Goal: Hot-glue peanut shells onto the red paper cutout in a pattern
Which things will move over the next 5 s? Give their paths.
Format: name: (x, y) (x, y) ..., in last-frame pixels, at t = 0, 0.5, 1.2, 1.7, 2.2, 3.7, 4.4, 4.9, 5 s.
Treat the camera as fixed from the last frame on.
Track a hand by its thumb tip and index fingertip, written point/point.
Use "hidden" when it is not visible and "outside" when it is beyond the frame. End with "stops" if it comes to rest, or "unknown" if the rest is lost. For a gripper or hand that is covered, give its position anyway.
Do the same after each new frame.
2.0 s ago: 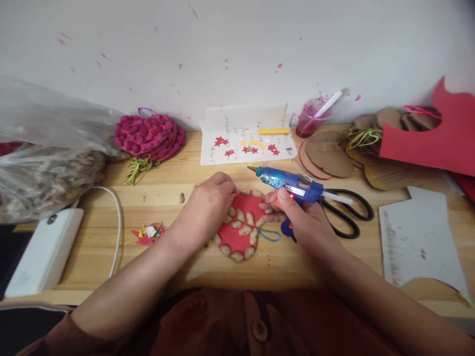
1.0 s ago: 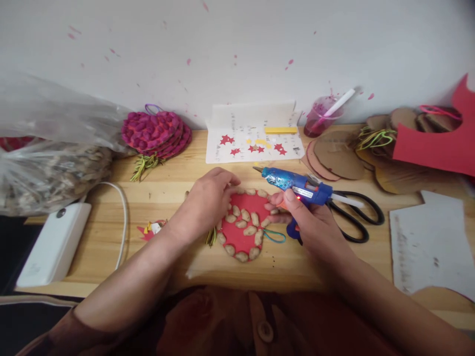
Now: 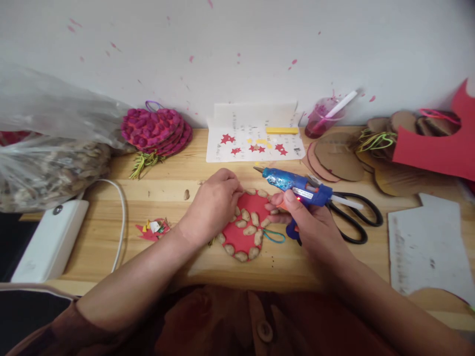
left hand: (238, 190)/(242, 195) (237, 190)/(242, 197) (234, 192)/(241, 194) (236, 190)/(241, 196) (233, 186)/(240, 187) (232, 206)/(242, 201) (214, 178)/(220, 178) (223, 190)/(233, 191) (223, 189)/(232, 190)

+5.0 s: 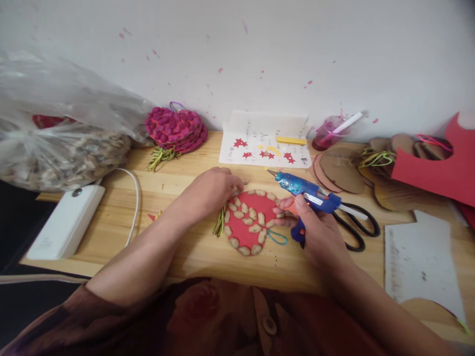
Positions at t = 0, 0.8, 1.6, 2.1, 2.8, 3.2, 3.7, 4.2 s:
blue hot glue gun: (308, 193) (306, 193) (311, 199) (311, 201) (310, 200) (325, 206) (318, 210) (318, 210)
peanut shell: hidden hidden hidden hidden (276, 216) (253, 181) (254, 184) (255, 186)
left hand: (234, 189)/(242, 191) (224, 177)/(228, 181) (285, 214)/(279, 208) (286, 223)/(279, 220) (282, 218)/(277, 216) (258, 182)/(251, 184) (261, 187)/(254, 186) (261, 187)/(255, 186)
right hand: (296, 193)/(286, 204) (294, 194)/(285, 204) (279, 212)/(284, 214) (275, 217)/(282, 213) (282, 213)/(286, 213) (313, 214)/(295, 221) (304, 220)/(294, 241) (302, 221)/(290, 235)

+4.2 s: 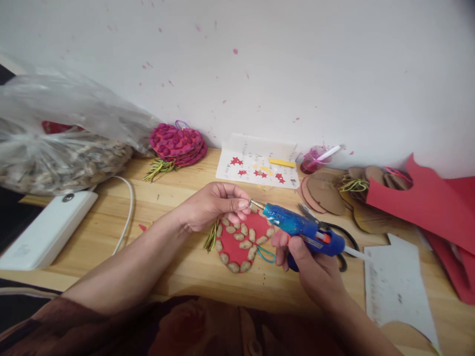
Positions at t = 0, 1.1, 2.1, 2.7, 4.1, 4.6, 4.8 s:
blue hot glue gun: (303, 228) (305, 226) (300, 230) (299, 231) (292, 213) (289, 216) (288, 215)
left hand: (254, 204)/(248, 203) (253, 204)/(248, 202) (250, 199)/(244, 198) (250, 200)/(245, 200) (238, 208)/(237, 209) (229, 208)/(233, 211) (228, 208)/(233, 211)
right hand: (289, 238)/(278, 252) (290, 235)/(280, 244) (285, 239)/(280, 253) (282, 239)/(280, 256) (282, 218)/(274, 224) (277, 218)/(270, 227) (276, 218)/(269, 225)

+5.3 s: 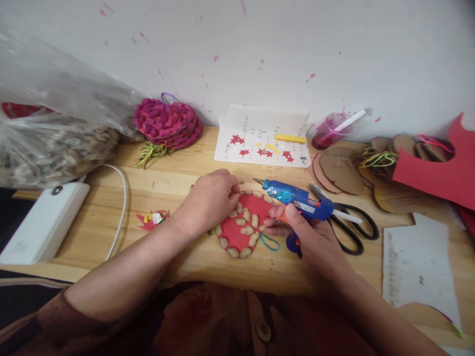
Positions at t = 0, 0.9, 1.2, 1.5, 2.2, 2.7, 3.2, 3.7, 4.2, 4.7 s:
left hand: (231, 193)/(236, 197) (233, 186)/(237, 190) (234, 191)/(239, 194) (234, 191)/(238, 196) (235, 191)/(235, 195) (237, 180)/(232, 189) (238, 179)/(233, 190) (236, 178)/(232, 189) (235, 190)/(237, 192) (234, 189)/(238, 192)

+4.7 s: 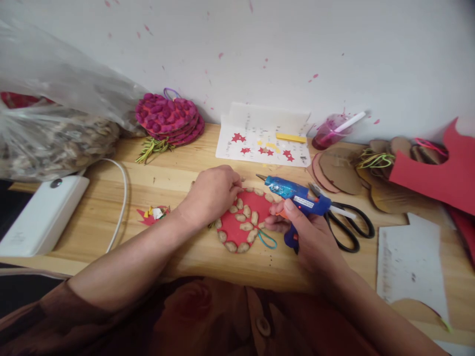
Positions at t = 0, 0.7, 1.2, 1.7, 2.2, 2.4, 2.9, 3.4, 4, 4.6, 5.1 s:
blue hot glue gun: (298, 195) (299, 196) (299, 196) (299, 196) (309, 192) (315, 190) (312, 191) (312, 191) (310, 193) (306, 193) (303, 192)
red heart cutout with peanut shells and tassel: (241, 219) (241, 219) (241, 219) (243, 219) (248, 220) (252, 219) (255, 218) (254, 217) (252, 220) stops
left hand: (235, 186)/(239, 189) (237, 188)/(241, 190) (238, 187)/(238, 189) (238, 184)/(239, 188) (232, 188)/(244, 189) (236, 190)/(246, 192) (230, 197)/(246, 196) (236, 192)/(248, 188) (247, 185)/(249, 183) (253, 184)/(253, 184) (252, 184)/(252, 186)
right hand: (283, 200)/(276, 207) (283, 199)/(278, 208) (283, 199)/(277, 209) (284, 198)/(278, 207) (295, 193)/(287, 201) (298, 190)/(292, 199) (294, 190)/(291, 198) (292, 190)/(290, 197) (291, 193)/(288, 200) (287, 193)/(282, 202) (284, 192)/(281, 202)

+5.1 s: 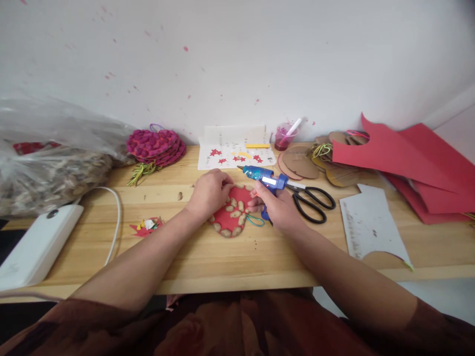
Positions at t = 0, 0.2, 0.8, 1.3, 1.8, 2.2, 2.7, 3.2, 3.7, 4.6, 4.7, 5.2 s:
blue hot glue gun: (266, 178) (267, 178) (266, 178) (265, 177) (264, 177) (264, 177) (266, 175) (270, 175) (278, 167) (267, 178) (267, 177) (276, 173)
left hand: (230, 183)/(231, 186) (230, 184)/(231, 186) (225, 185)/(225, 191) (223, 186)/(223, 190) (207, 183)/(209, 187) (197, 174)/(206, 169) (195, 172)/(197, 170) (219, 199)/(207, 205) (223, 207)/(220, 205) (211, 248)/(200, 244) (224, 248)/(213, 241) (227, 246)/(233, 243)
right hand: (252, 180)/(253, 191) (252, 180)/(253, 190) (254, 180)/(254, 190) (254, 181)/(252, 191) (252, 181)/(252, 191) (253, 181)/(253, 192) (254, 179)/(255, 189) (255, 180)/(258, 182) (265, 172)/(268, 177) (255, 185)/(257, 187) (256, 184)/(258, 186) (264, 177)/(264, 182)

